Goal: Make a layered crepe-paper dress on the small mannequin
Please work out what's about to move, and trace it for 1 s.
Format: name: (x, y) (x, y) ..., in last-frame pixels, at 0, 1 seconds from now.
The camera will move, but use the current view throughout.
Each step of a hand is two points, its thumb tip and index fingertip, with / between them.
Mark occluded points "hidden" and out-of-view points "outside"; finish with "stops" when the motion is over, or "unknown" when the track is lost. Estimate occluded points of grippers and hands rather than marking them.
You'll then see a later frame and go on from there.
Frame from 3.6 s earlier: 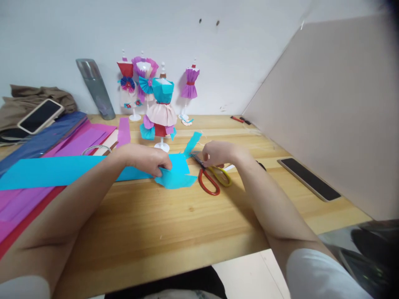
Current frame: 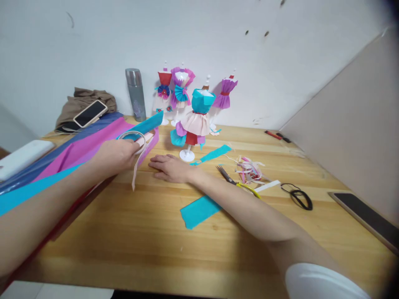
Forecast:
white tape roll: (132, 140) (118, 130)
purple crepe paper strip: (150, 145) (135, 171)
pale pink crepe paper piece: (137, 164) (135, 184)
left hand: (135, 152)/(131, 157) (124, 139)/(114, 143)
right hand: (153, 175)/(147, 166) (142, 174)/(144, 170)

